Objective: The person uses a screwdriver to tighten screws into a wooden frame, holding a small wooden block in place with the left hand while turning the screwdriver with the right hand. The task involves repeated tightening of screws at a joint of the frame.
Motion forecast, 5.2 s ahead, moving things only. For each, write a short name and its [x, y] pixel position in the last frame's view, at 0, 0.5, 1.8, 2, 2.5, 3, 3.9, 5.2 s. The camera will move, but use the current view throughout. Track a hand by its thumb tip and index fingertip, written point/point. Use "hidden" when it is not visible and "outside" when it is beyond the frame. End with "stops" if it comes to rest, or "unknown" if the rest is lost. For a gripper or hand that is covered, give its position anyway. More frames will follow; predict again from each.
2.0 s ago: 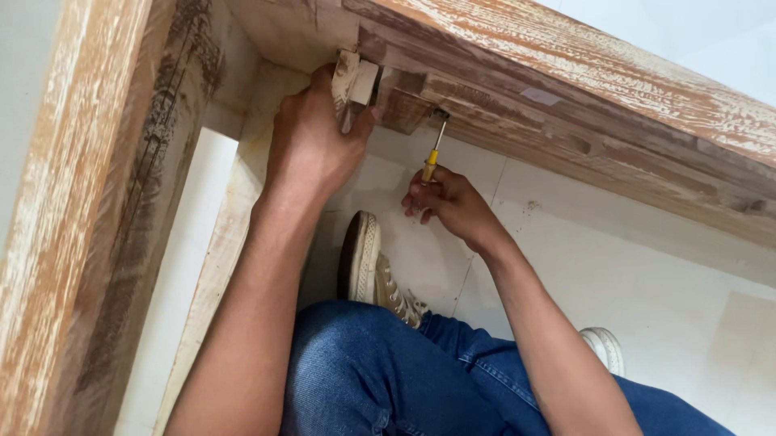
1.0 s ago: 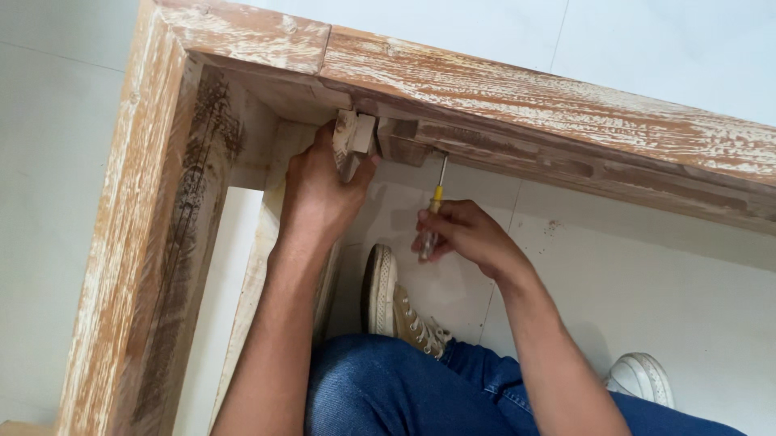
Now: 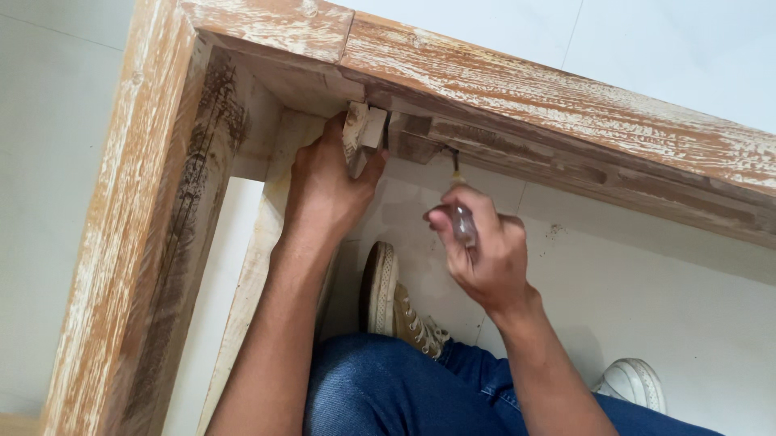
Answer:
screwdriver with clear and yellow handle: [458, 191] [457, 201] [461, 192] [455, 195] [459, 191] [457, 218] [448, 201] [448, 198]
right hand: [436, 211]/[440, 199] [440, 226]/[440, 230] [431, 206]/[442, 202] [427, 224]/[444, 193] [446, 245]/[453, 198] [466, 255]/[463, 213] [450, 224]/[437, 207] [447, 217]/[438, 201]

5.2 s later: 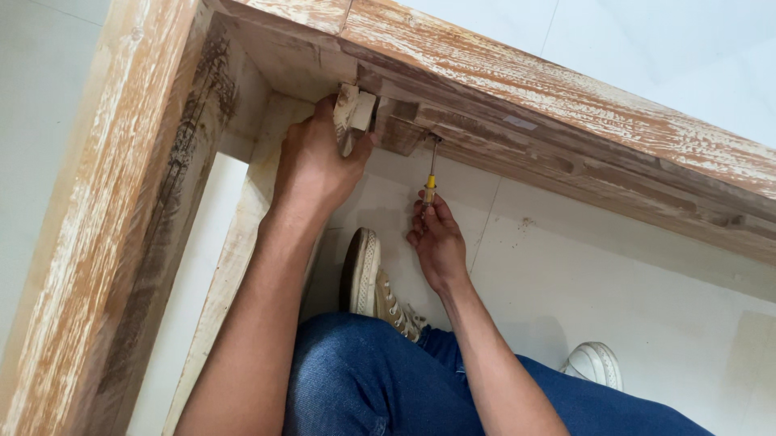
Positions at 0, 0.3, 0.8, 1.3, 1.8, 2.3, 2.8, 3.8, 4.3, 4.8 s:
screwdriver with clear and yellow handle: [430, 189] [429, 191] [430, 191] [431, 189] [424, 191] [440, 190] [453, 205] [428, 220] [435, 189] [438, 181]
right hand: [429, 207]/[420, 192] [428, 208]/[420, 193] [428, 208]/[420, 194] [426, 208]/[422, 192] [429, 204]/[422, 192] [391, 227]/[419, 205] [480, 194]/[471, 212] [426, 198]/[428, 217] [443, 159]/[428, 192] [442, 158]/[429, 189]

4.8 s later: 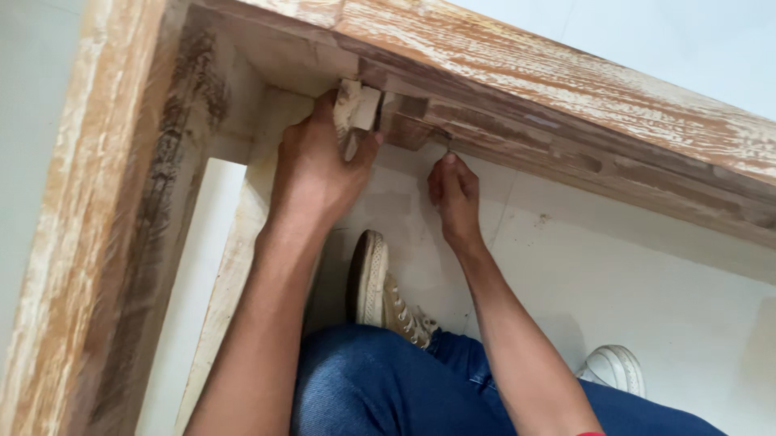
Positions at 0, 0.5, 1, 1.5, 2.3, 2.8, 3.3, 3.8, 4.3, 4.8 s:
screwdriver with clear and yellow handle: [447, 177] [456, 177] [455, 179] [449, 177] [449, 178] [451, 176] [442, 190] [443, 199] [435, 193] [464, 176]
left hand: [372, 133]/[341, 99] [374, 138]/[337, 100] [375, 132]/[347, 104] [375, 132]/[343, 109] [375, 133]/[348, 102] [373, 134]/[344, 101] [374, 133]/[344, 106] [363, 139]/[343, 98] [358, 142]/[337, 93] [357, 147]/[334, 102]
right hand: [452, 152]/[438, 185] [467, 145]/[450, 184] [458, 148]/[457, 187] [454, 147]/[448, 186] [449, 149]/[447, 185] [445, 159]/[438, 141] [436, 163]/[429, 177] [441, 173]/[446, 192] [447, 164]/[445, 170] [479, 169]/[471, 169]

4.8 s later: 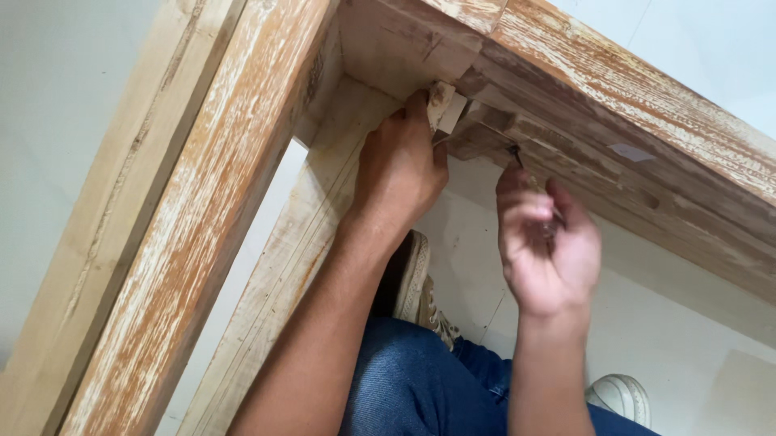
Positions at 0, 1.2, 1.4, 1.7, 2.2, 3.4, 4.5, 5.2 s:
screwdriver with clear and yellow handle: [537, 191] [496, 201] [494, 197] [494, 195] [492, 204] [488, 202] [551, 163] [496, 204]
left hand: [438, 148]/[424, 101] [455, 141]/[428, 107] stops
right hand: [553, 188]/[547, 187] [491, 208]/[494, 197] [493, 197]/[493, 193] [494, 195]/[493, 191] [500, 194]/[485, 194] [487, 193]/[483, 191] [567, 150]/[573, 139] [496, 202]/[488, 194]

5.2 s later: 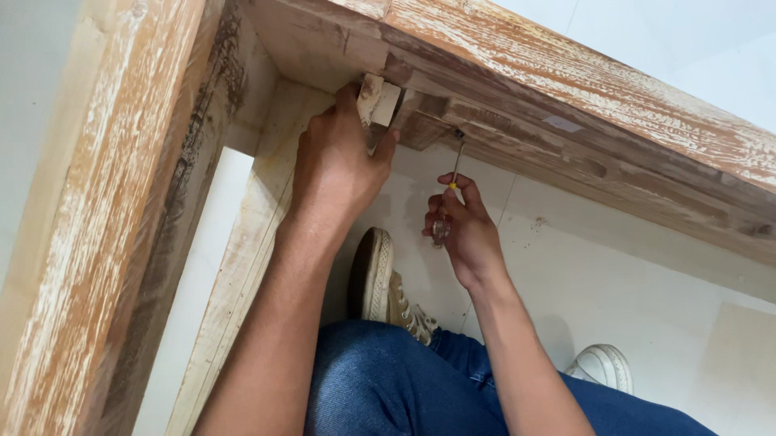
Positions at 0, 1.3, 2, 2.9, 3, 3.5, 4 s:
screwdriver with clear and yellow handle: [450, 191] [443, 187] [454, 189] [449, 200] [449, 200] [452, 200] [467, 186]
right hand: [449, 190]/[441, 182] [442, 181]/[436, 176] [447, 188]/[439, 172] [444, 210]/[437, 189] [441, 208]/[434, 187] [446, 209]/[437, 188] [470, 177]/[448, 166]

